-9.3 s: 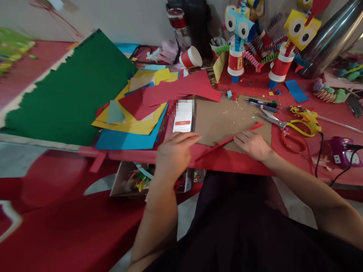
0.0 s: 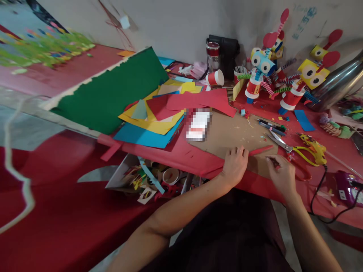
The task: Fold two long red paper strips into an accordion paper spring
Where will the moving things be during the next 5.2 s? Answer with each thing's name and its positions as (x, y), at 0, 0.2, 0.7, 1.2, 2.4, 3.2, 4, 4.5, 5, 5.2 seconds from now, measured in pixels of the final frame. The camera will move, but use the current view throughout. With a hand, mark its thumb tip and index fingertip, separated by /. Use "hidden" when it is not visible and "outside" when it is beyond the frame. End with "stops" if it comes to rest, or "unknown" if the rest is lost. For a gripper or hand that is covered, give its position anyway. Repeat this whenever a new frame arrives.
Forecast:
long narrow red paper strip: (251, 153) (250, 153) (256, 136) (253, 138) (251, 144) (252, 144) (253, 145) (256, 163) (262, 167) (262, 167)
left hand: (242, 157)/(245, 155) (242, 156)/(245, 156) (260, 126)/(256, 128) (256, 130)/(250, 132) (246, 121)/(239, 122) (241, 114)/(235, 115) (237, 111)/(235, 111) (250, 127)/(248, 125) (252, 132)/(246, 125) (249, 132)/(245, 123)
right hand: (268, 159)/(264, 159) (266, 159)/(262, 159) (254, 136)/(253, 138) (251, 138)/(250, 145) (247, 141)/(247, 150) (248, 142)/(248, 150) (249, 143)/(248, 149) (247, 139)/(246, 147) stops

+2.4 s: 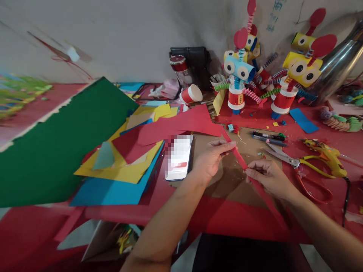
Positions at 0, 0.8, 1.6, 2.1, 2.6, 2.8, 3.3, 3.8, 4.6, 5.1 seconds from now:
long narrow red paper strip: (250, 174) (250, 173) (252, 174) (262, 199) (271, 204) (272, 205) (259, 183) (249, 174) (247, 170) (250, 165)
left hand: (236, 143)/(228, 146) (228, 136)/(221, 138) (222, 131)/(220, 133) (243, 148)/(240, 146) (247, 155)/(239, 144) (244, 155)/(236, 142) (232, 146)/(223, 135) (229, 139)/(222, 129) (224, 137)/(216, 130) (241, 148)/(236, 148)

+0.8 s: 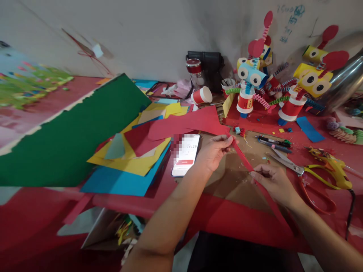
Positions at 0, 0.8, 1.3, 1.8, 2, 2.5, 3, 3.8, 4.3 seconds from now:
long narrow red paper strip: (255, 176) (257, 177) (266, 203) (274, 209) (275, 209) (263, 187) (254, 177) (252, 173) (255, 168)
left hand: (236, 138)/(230, 140) (231, 133)/(228, 135) (250, 151)/(247, 149) (253, 159)/(245, 147) (250, 158)/(243, 145) (239, 148)/(231, 137) (237, 141)/(230, 131) (232, 139)/(224, 132) (247, 151)/(242, 150)

